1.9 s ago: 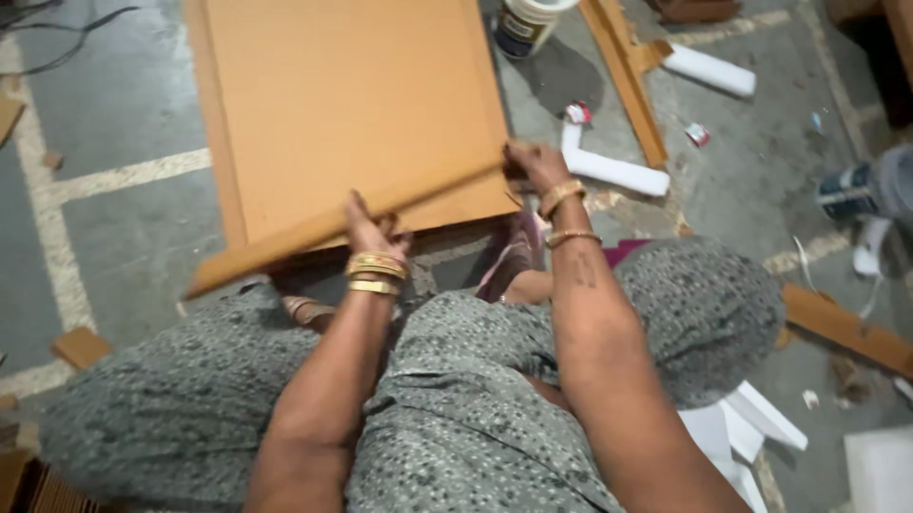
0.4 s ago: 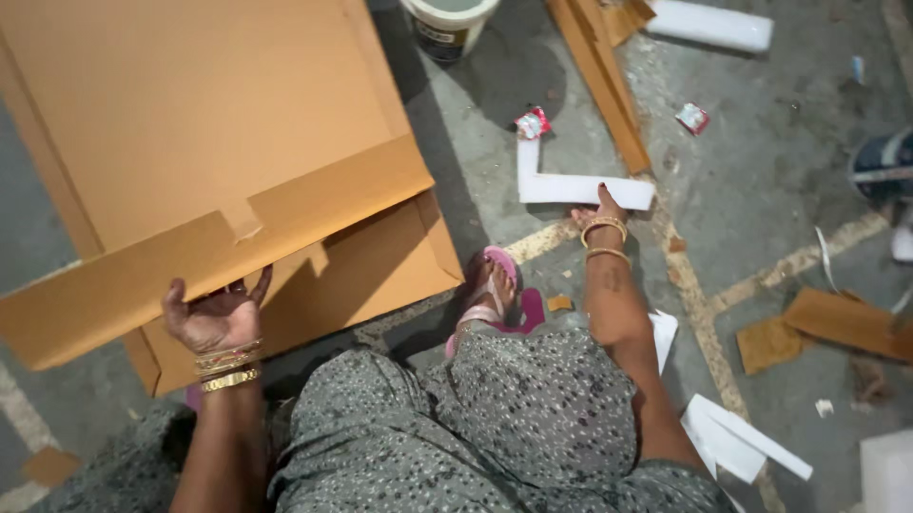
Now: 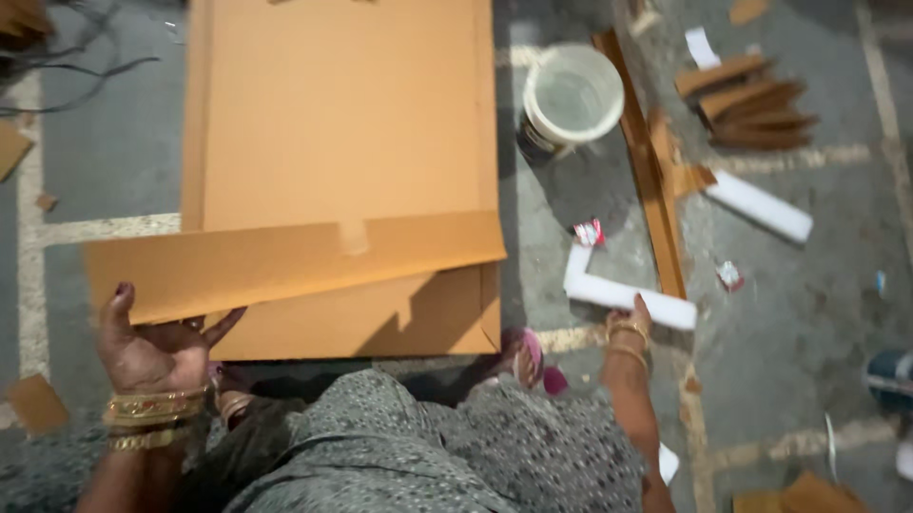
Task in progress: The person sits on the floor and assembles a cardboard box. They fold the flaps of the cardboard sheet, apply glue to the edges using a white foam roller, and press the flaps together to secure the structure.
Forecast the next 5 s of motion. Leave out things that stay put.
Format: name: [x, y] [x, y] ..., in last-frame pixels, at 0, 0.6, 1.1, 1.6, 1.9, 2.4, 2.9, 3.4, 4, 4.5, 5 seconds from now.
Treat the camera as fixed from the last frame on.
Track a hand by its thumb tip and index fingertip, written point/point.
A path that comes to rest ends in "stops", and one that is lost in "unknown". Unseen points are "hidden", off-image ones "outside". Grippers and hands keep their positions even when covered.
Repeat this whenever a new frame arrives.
folded brown cardboard strip with notch: [300, 264] [442, 266] [466, 283] [382, 274] [383, 249] [398, 256] [391, 235] [373, 228] [364, 230] [364, 232] [363, 244]
long white foam strip: [632, 301] [674, 261] [712, 256] [752, 292] [719, 117] [577, 66] [616, 59] [641, 109] [580, 150] [558, 161] [590, 188]
left hand: [127, 289]/[142, 272] [266, 307]/[257, 290] [350, 283]/[334, 258] [253, 300]/[237, 289] [260, 299]/[240, 288] [268, 297]/[264, 293] [261, 286]/[268, 280] [238, 275]/[246, 260] [231, 275]/[241, 262] [243, 277]/[251, 267] [238, 280]/[245, 272]
right hand: [641, 284]/[632, 288] [660, 260]/[677, 257] [684, 266]/[703, 268] [721, 289]/[751, 289] [691, 136]/[721, 114] [557, 92]/[587, 71] [606, 68]/[617, 61] [662, 106]/[653, 106] [585, 158]/[588, 145] [526, 179]/[539, 159] [560, 195]/[580, 179]

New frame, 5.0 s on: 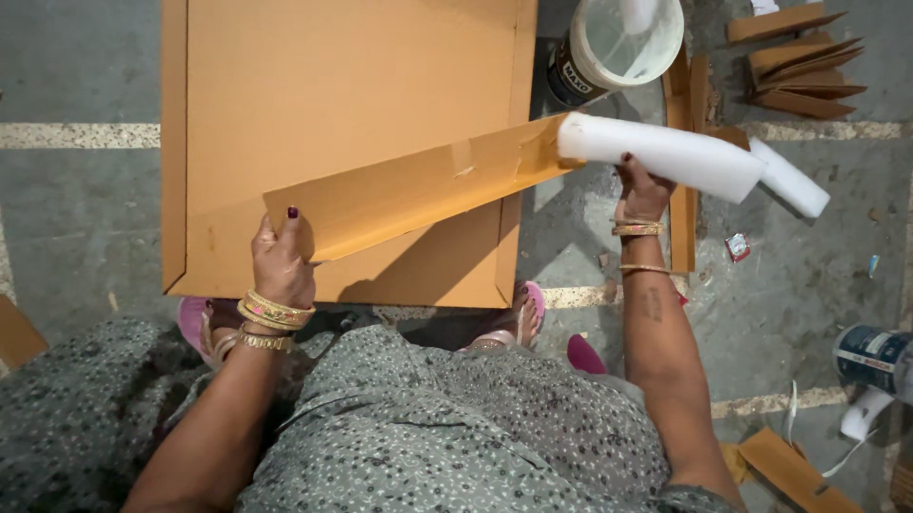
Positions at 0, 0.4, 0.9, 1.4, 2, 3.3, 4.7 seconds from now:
folded brown cardboard strip with notch: [428, 187] [437, 190] [430, 180] [427, 180] [394, 196] stops
long white foam strip: [660, 152] [654, 151] [616, 157] [590, 179] [515, 188] [435, 194] [341, 201]
left hand: [292, 212]/[296, 203] [300, 213]/[314, 211] [298, 196]/[326, 201] [308, 194]/[337, 189] [298, 203]/[338, 192] [280, 182]/[315, 177] [267, 185]/[333, 175]
right hand: [629, 157]/[651, 142] [617, 156]/[640, 140] [581, 164]/[600, 146] [554, 185]/[577, 166] [469, 211]/[485, 162] [411, 198]/[422, 168] [305, 210]/[293, 175]

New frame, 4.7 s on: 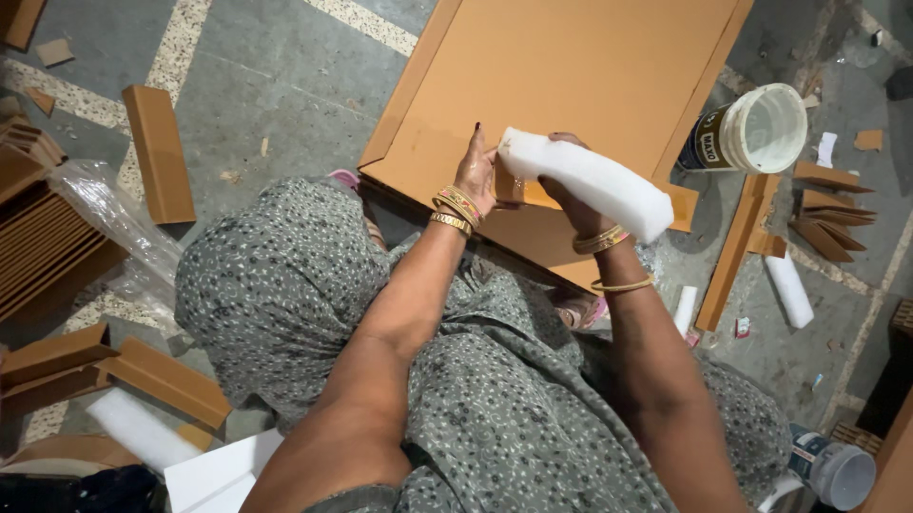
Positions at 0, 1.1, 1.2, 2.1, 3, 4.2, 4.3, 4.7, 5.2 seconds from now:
folded brown cardboard strip with notch: [573, 191] [603, 182] [602, 183] [602, 181] [603, 178] [610, 162] [610, 161] [547, 137] [556, 112]
long white foam strip: [588, 177] [567, 230] [560, 224] [583, 140] [656, 156] [597, 183] [600, 183] [604, 174] [638, 202]
left hand: [474, 126]/[519, 144] [486, 128]/[519, 146] [486, 132]/[518, 143] [497, 146]/[504, 123] [499, 153]/[504, 131] [467, 128]/[506, 131] [467, 128]/[506, 131] [476, 131]/[507, 136] [494, 119]/[527, 120]
right hand: [548, 168]/[560, 137] [549, 196]/[549, 173] [542, 190]/[542, 169] [538, 148]/[542, 135] [620, 162]/[635, 158] [551, 171]/[553, 152] [553, 174]/[550, 156] [566, 173]/[549, 161] [592, 191]/[577, 157]

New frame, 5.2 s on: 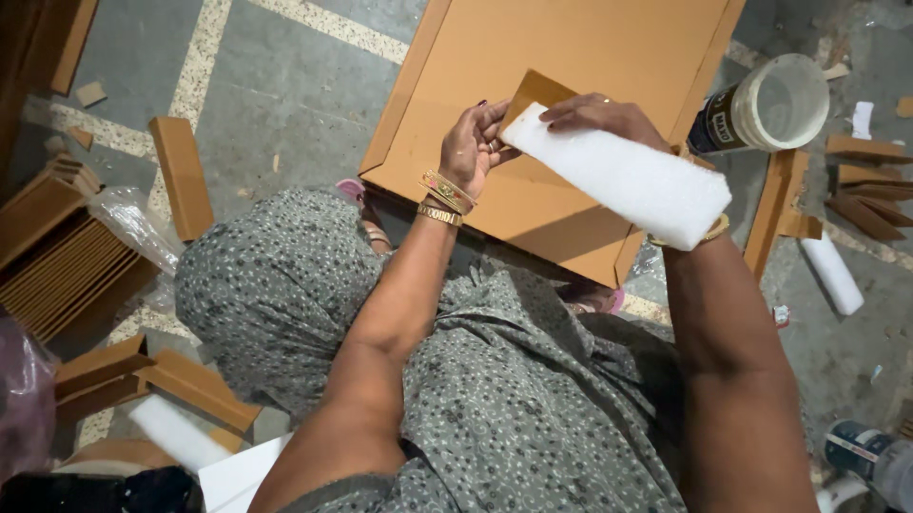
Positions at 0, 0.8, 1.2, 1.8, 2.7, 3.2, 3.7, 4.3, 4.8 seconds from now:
folded brown cardboard strip with notch: [542, 94] [593, 120] [610, 148] [634, 179] [618, 181] [617, 193] [592, 204] [599, 189] [588, 176]
long white foam strip: [618, 174] [619, 169] [629, 177] [592, 111] [596, 221] [576, 218] [659, 200] [597, 233] [631, 217]
left hand: [480, 106]/[514, 105] [493, 125]/[493, 106] [508, 151]/[496, 110] [505, 161]/[489, 108] [490, 167]/[466, 127] [485, 170]/[457, 128] [484, 171]/[462, 134] [462, 157]/[439, 120] [460, 160]/[440, 123]
right hand: [571, 166]/[554, 134] [576, 162]/[580, 132] [575, 178]/[589, 154] [551, 171]/[562, 149] [573, 205]/[580, 193] [560, 198]/[568, 188] [596, 206]/[609, 196] [577, 221]/[590, 208] [590, 204]/[606, 191]

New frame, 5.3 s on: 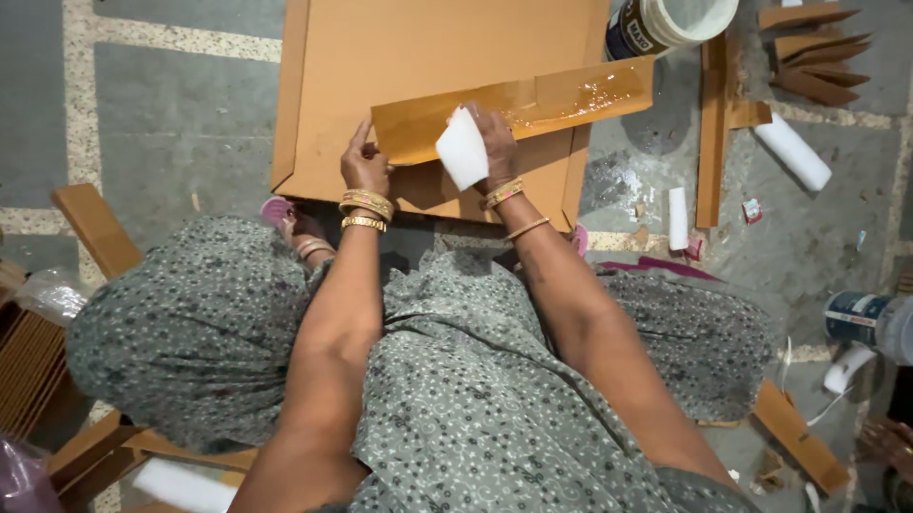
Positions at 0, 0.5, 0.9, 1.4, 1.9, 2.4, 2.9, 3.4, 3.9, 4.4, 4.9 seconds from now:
long white foam strip: [462, 147] [581, 115] [559, 78] [652, 44] [584, 46] [597, 53] [675, 36] [714, 81] [626, 111] [638, 101] [629, 90]
left hand: [382, 159]/[369, 118] [383, 159]/[368, 120] [380, 158]/[371, 122] [380, 155]/[369, 121] [380, 159]/[368, 123] [378, 159]/[358, 124] [377, 157]/[355, 123] [380, 152]/[361, 123] [376, 150]/[359, 121] [398, 144]/[388, 124] [393, 141]/[381, 124]
right hand: [455, 132]/[466, 103] [588, 104]/[589, 96] [544, 91]/[560, 74] [620, 71]/[635, 58] [554, 85]/[569, 68] [605, 49]/[601, 48] [653, 67]/[672, 40] [656, 99]/[667, 69] [576, 99]/[571, 107] [599, 98]/[608, 72] [601, 64]/[592, 51]

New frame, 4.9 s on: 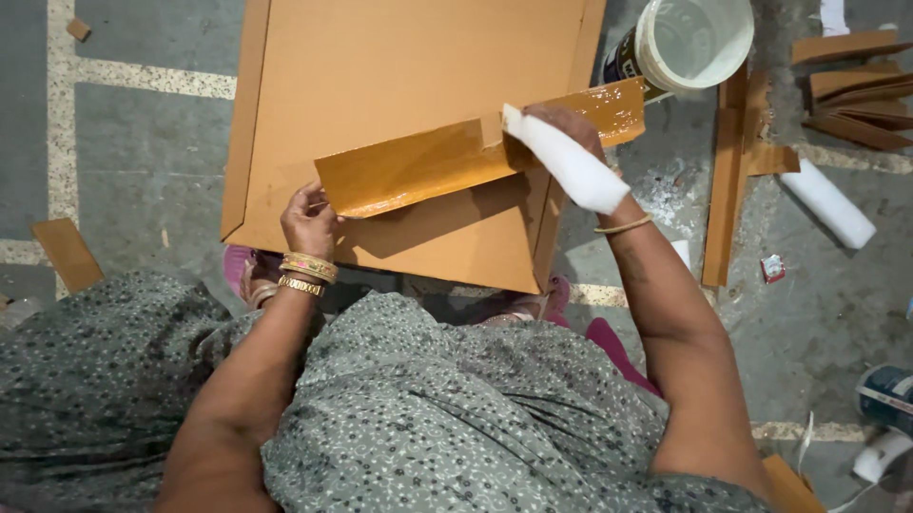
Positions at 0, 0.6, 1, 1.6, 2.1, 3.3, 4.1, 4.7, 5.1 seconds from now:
folded brown cardboard strip with notch: [479, 150] [479, 142] [481, 141] [477, 150] [480, 143] [491, 163] [488, 147] [513, 140] [509, 142]
long white foam strip: [566, 160] [506, 199] [491, 162] [615, 180] [581, 187] [547, 176] [514, 96] [386, 168] [535, 88]
left hand: [336, 199]/[325, 181] [340, 207]/[326, 172] [337, 207]/[325, 171] [323, 203]/[309, 168] [324, 197]/[312, 167] [324, 195]/[308, 162] [387, 220]/[352, 147] [385, 212]/[363, 160] [381, 209]/[353, 145]
right hand: [531, 132]/[523, 117] [494, 169]/[483, 140] [467, 141]/[462, 120] [574, 144]/[572, 140] [535, 173]/[535, 146] [519, 172]/[524, 166] [509, 154]/[523, 132] [446, 190]/[446, 161] [554, 133]/[568, 124]

